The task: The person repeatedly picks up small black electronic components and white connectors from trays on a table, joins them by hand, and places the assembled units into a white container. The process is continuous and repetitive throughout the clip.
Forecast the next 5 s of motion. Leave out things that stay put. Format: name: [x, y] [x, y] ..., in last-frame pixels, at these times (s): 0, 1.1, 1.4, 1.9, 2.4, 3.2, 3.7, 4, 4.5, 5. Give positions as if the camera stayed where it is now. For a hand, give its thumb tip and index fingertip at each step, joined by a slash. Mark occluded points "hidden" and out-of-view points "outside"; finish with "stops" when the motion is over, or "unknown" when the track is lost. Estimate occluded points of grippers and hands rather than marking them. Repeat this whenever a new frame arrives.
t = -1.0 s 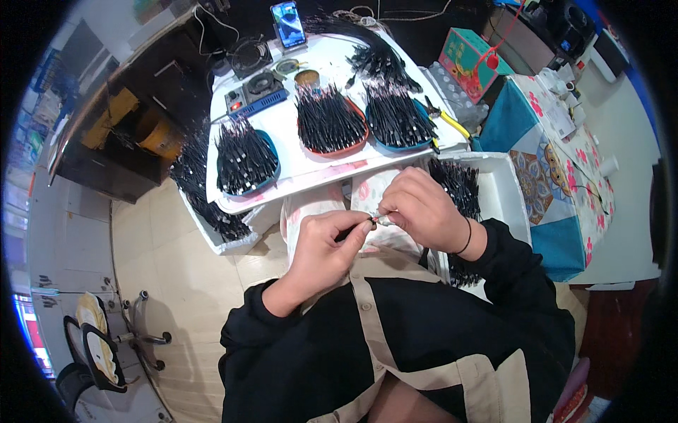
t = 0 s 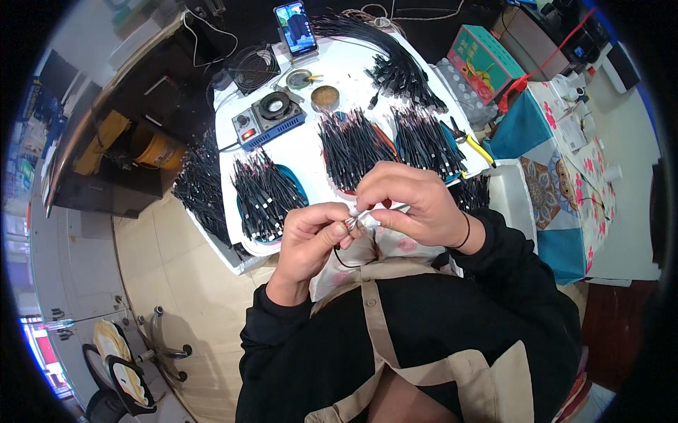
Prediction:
short black USB cable: [340, 259] [375, 272] [370, 285] [376, 290] [376, 275] [332, 182] [294, 184] [291, 182] [270, 204] [264, 208]
left hand: [342, 226]/[355, 227] [374, 245]/[385, 234] [379, 244]/[386, 235] [380, 260]/[389, 251] [387, 250]/[395, 240] [331, 103]/[329, 100] [317, 98]/[315, 95] [316, 97]/[314, 96] [255, 111]/[253, 108] [257, 113]/[257, 109]
right hand: [373, 222]/[359, 203] [399, 240]/[391, 241] [414, 246]/[413, 236] [411, 251]/[400, 241] [413, 251]/[408, 239] [421, 169]/[407, 157] [401, 187]/[390, 183] [399, 188]/[388, 184] [398, 197]/[389, 191] [398, 205]/[387, 200]

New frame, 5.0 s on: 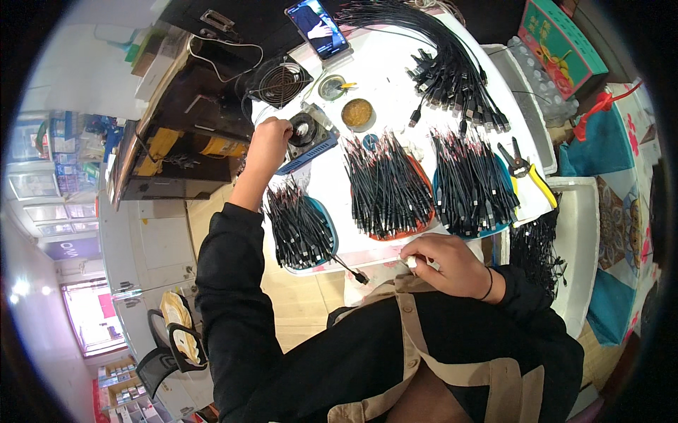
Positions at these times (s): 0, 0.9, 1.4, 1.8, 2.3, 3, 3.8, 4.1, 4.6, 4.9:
short black USB cable: [301, 231] [387, 283] [620, 284] [538, 213] hidden hidden hidden hidden hidden hidden
short black USB cable: hidden hidden hidden hidden hidden hidden hidden [287, 218] [300, 251] [343, 300]
left hand: [289, 133]/[289, 128] [386, 251]/[391, 234] [364, 199]/[369, 172] [291, 108]/[310, 85] [300, 48]/[324, 37] [266, 202]/[260, 207] [277, 214]/[276, 217] [280, 214]/[279, 210] [284, 233]/[293, 224] [332, 258]/[347, 254]
right hand: [418, 262]/[408, 255] [390, 290]/[383, 255] [603, 294]/[594, 291] [534, 217]/[540, 215] [546, 226]/[548, 221] [561, 222]/[559, 221] [299, 213]/[307, 207] [295, 213]/[306, 208] [312, 257]/[320, 252] [381, 266]/[380, 259]

